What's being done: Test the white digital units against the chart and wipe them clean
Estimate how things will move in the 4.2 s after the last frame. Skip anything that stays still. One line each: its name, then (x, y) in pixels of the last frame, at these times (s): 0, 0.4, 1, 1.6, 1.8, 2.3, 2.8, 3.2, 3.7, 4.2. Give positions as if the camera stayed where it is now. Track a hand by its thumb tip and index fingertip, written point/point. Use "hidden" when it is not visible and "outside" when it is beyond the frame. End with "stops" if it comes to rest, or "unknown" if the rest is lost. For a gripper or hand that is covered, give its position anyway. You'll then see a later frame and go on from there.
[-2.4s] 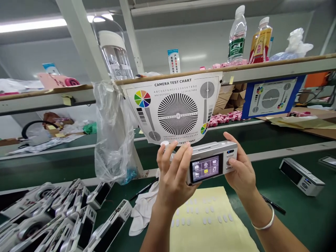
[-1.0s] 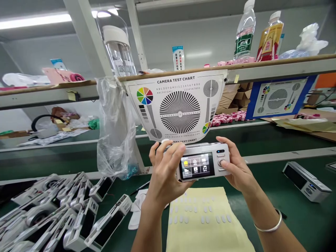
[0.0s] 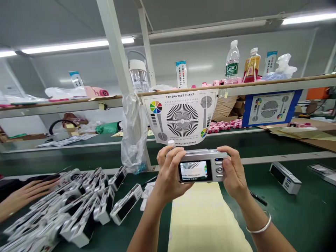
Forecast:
white compact digital camera with flip screen: (202, 167) hidden hidden hidden hidden (190, 177) stops

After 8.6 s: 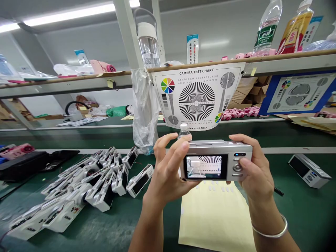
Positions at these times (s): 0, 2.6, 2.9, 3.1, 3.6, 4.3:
white compact digital camera with flip screen: (215, 162) hidden (224, 183) (225, 175) (233, 172) (231, 173)
left hand: (203, 168)/(191, 141) (143, 157)/(189, 137) (178, 204)/(189, 136) (210, 203)/(178, 132) (216, 188)/(200, 141) (218, 202)/(200, 144)

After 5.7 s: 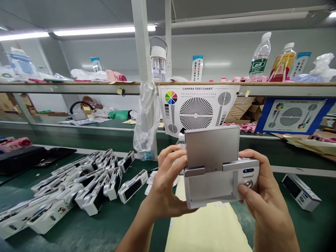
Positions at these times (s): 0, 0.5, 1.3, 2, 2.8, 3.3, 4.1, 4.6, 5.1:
white compact digital camera with flip screen: (220, 182) (217, 191) (254, 199) (189, 187) (207, 182) (208, 192) hidden hidden hidden
left hand: (206, 200)/(198, 156) (221, 242)/(193, 163) (169, 221)/(177, 170) (197, 195)/(219, 173) (191, 197)/(194, 158) (187, 202)/(194, 167) unknown
right hand: (234, 182)/(238, 157) (226, 172)/(228, 150) (216, 159)/(194, 153) unknown

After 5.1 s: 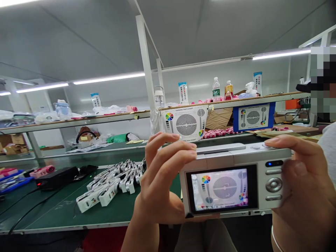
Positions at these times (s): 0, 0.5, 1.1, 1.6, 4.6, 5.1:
white compact digital camera with flip screen: (234, 182) (230, 174) (223, 166) (219, 161) hidden hidden
left hand: (224, 200)/(199, 156) (220, 191)/(197, 151) (218, 186)/(198, 147) (213, 177)/(195, 143) unknown

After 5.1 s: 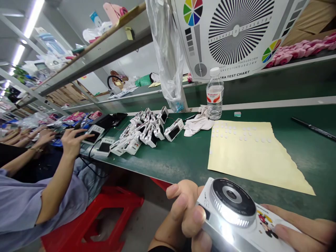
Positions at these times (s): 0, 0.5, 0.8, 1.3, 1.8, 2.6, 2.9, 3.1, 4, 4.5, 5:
white compact digital camera with flip screen: hidden (244, 157) (233, 141) (232, 148) (232, 148) (234, 149) stops

